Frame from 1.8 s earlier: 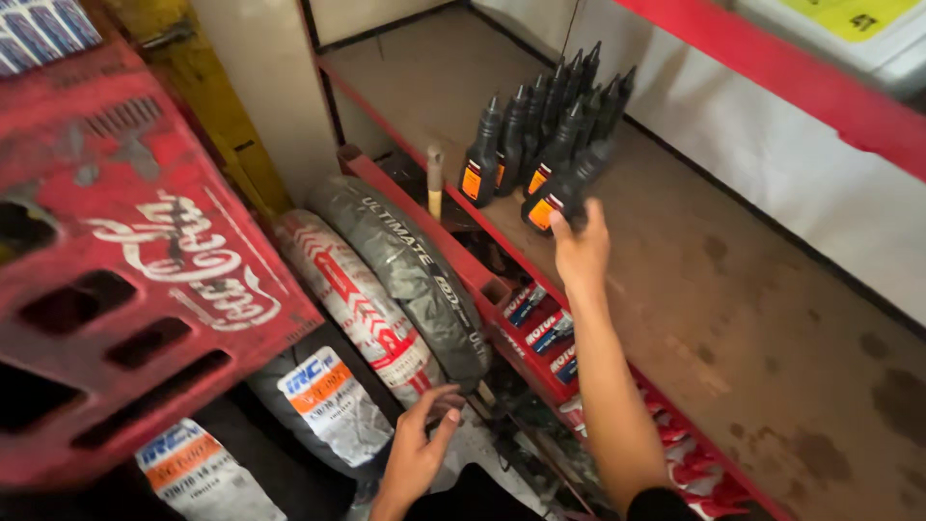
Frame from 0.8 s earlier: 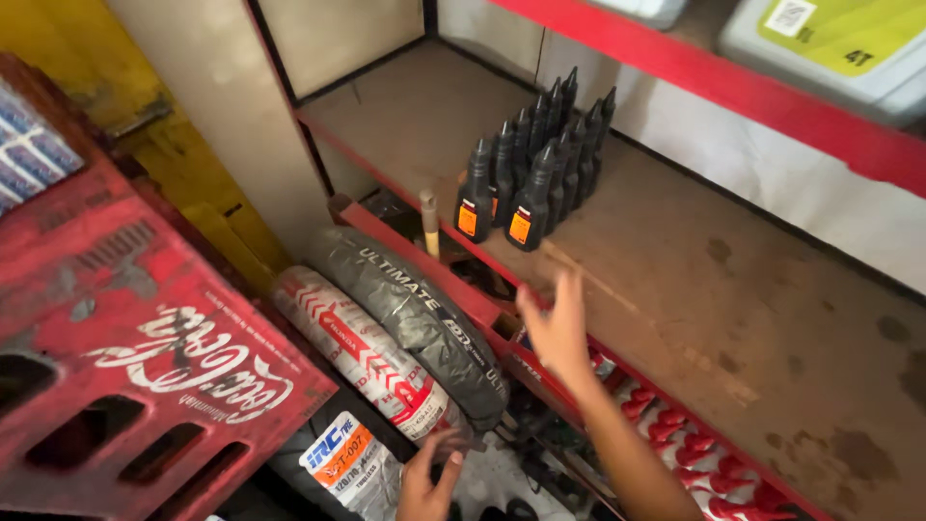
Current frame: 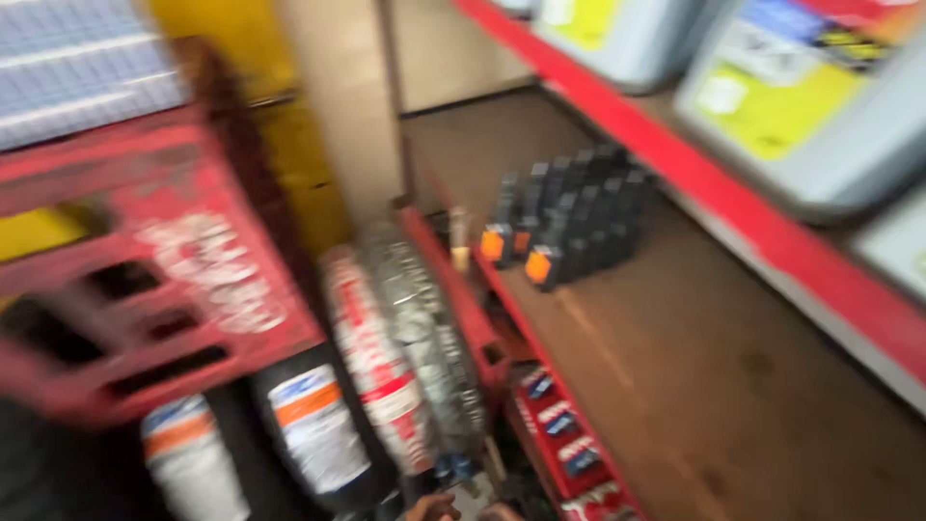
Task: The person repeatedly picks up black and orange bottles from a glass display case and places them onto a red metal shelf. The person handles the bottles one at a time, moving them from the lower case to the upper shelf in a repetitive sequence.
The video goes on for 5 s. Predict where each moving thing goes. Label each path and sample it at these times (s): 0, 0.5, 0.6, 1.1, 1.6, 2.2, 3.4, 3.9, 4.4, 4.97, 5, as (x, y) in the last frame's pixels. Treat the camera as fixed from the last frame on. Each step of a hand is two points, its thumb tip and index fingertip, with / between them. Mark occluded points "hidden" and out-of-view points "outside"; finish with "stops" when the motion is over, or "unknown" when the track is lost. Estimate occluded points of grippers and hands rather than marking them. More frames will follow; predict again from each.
black bottle with orange label: hidden hidden hidden outside outside outside (504, 504) (553, 366) (556, 243) stops
left hand: (459, 494)/(457, 476) outside outside outside outside outside outside/(493, 506) (471, 440)/(471, 404) (430, 444)/(435, 413) (445, 450)/(449, 421) (446, 450)/(451, 422)
right hand: (468, 505)/(466, 487) (421, 517)/(413, 508) outside outside outside outside outside/(506, 494) (546, 387)/(553, 362) (542, 255)/(558, 250) (531, 310)/(550, 296) (523, 327)/(536, 313)

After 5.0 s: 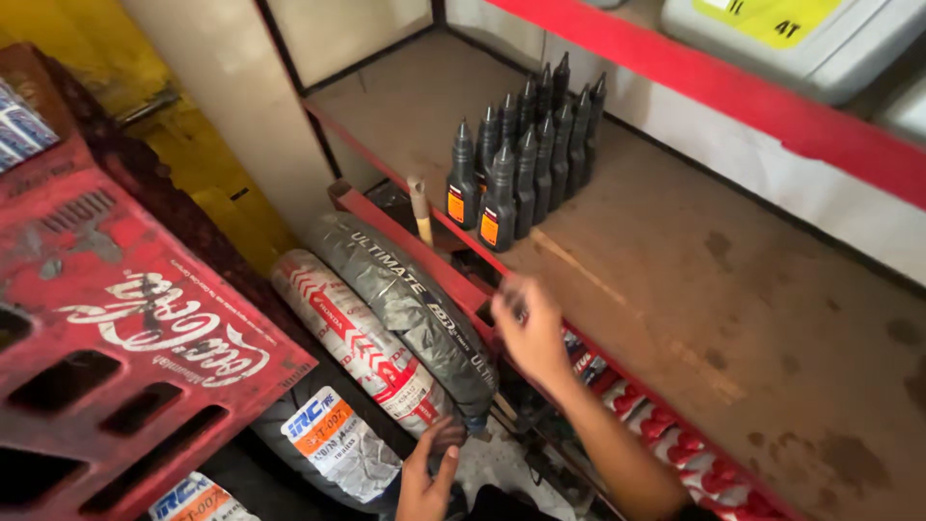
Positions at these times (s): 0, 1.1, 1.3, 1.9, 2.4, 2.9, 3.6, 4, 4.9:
black bottle with orange label: hidden hidden hidden hidden outside outside outside outside (624, 307)
left hand: (454, 449)/(450, 419) outside outside outside outside outside outside outside (507, 480)/(504, 438)
right hand: (496, 308)/(505, 290) (466, 503)/(457, 504) outside outside outside outside outside outside (608, 335)/(613, 315)

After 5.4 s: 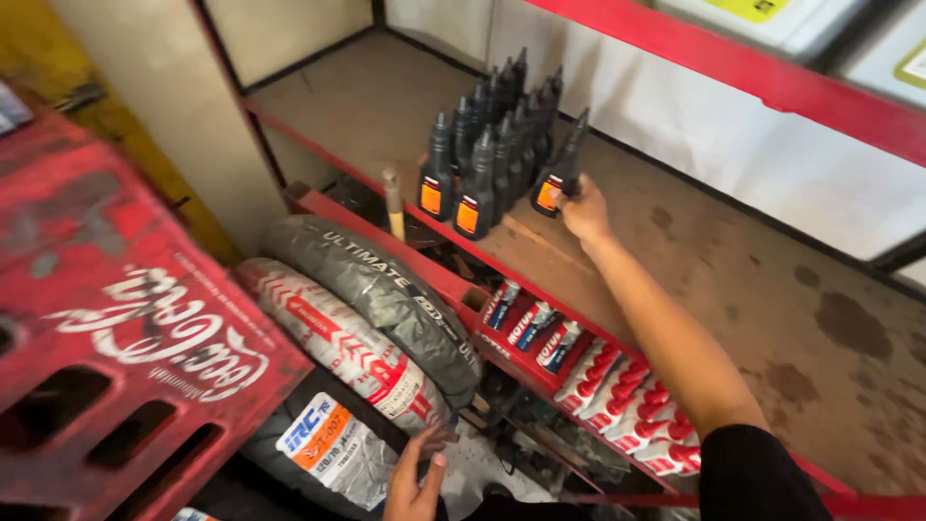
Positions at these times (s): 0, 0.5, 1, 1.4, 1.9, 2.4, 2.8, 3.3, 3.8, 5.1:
black bottle with orange label: outside outside outside outside outside outside outside outside outside (505, 457)
left hand: (441, 456)/(436, 424) (444, 448)/(440, 422) (474, 443)/(470, 419) (490, 466)/(476, 442) outside outside outside outside outside (516, 484)/(490, 466)
right hand: (551, 192)/(561, 186) (554, 191)/(597, 180) (513, 444)/(498, 428) (509, 495)/(491, 487) outside outside outside outside outside (516, 473)/(494, 447)

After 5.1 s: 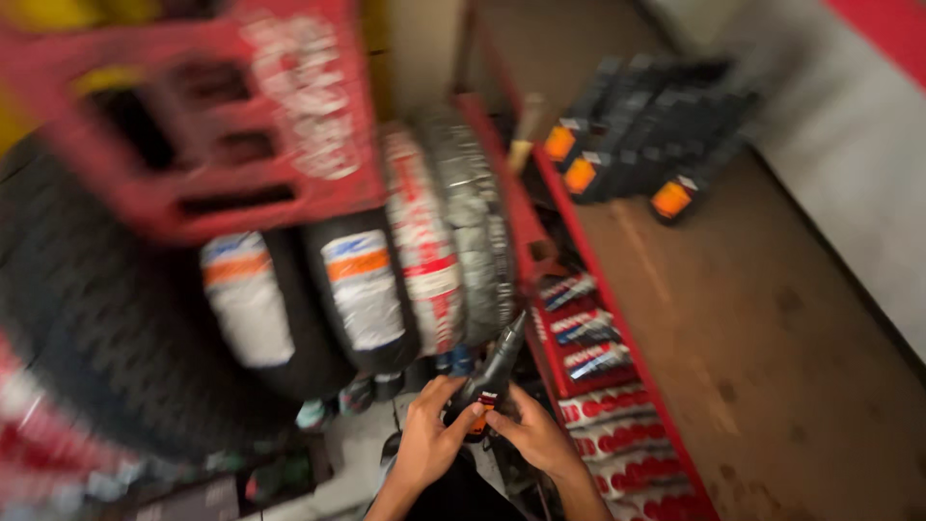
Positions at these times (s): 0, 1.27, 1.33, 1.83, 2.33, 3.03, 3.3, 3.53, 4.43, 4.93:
black bottle with orange label: (485, 391) (668, 205) (667, 204) (665, 187) stops
left hand: (478, 407)/(466, 381) (446, 346)/(449, 315) (446, 348)/(451, 318) (457, 368)/(463, 342) (429, 398)/(425, 371) outside outside outside outside outside
right hand: (486, 414)/(482, 386) (655, 222)/(680, 223) (656, 219)/(687, 221) (529, 379)/(530, 360) (433, 426)/(425, 419) (366, 475)/(356, 474) outside outside outside outside

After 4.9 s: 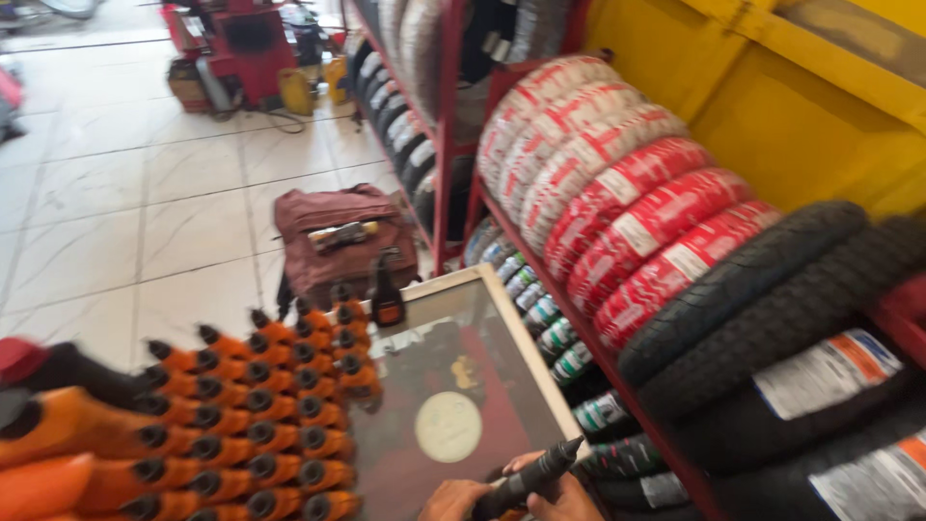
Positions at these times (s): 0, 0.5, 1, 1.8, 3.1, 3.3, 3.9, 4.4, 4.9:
black bottle with orange label: (524, 482) outside outside outside outside stops
left hand: (485, 506)/(489, 485) outside/(609, 511) outside outside outside outside outside outside outside
right hand: (533, 499)/(519, 466) outside/(636, 506) outside outside outside outside outside outside outside

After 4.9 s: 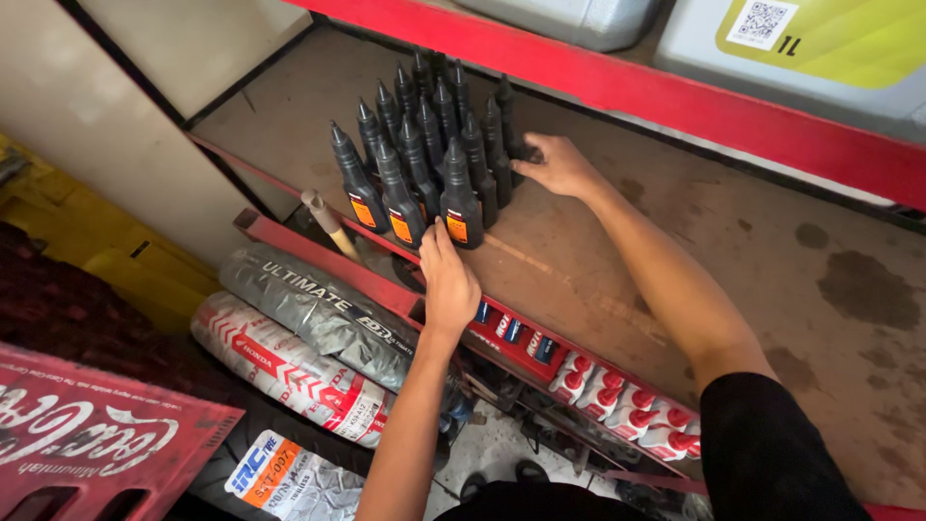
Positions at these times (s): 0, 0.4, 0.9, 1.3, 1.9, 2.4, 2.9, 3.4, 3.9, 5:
black bottle with orange label: hidden hidden hidden hidden outside outside outside outside outside (510, 289)
left hand: (455, 265)/(439, 218) (456, 266)/(438, 220) (446, 263)/(426, 220) (422, 459)/(398, 434) outside outside outside outside outside (455, 334)/(430, 293)
right hand: (512, 165)/(522, 146) (514, 173)/(519, 156) (522, 223)/(528, 194) (334, 491)/(317, 458) outside outside outside outside outside (516, 297)/(520, 266)

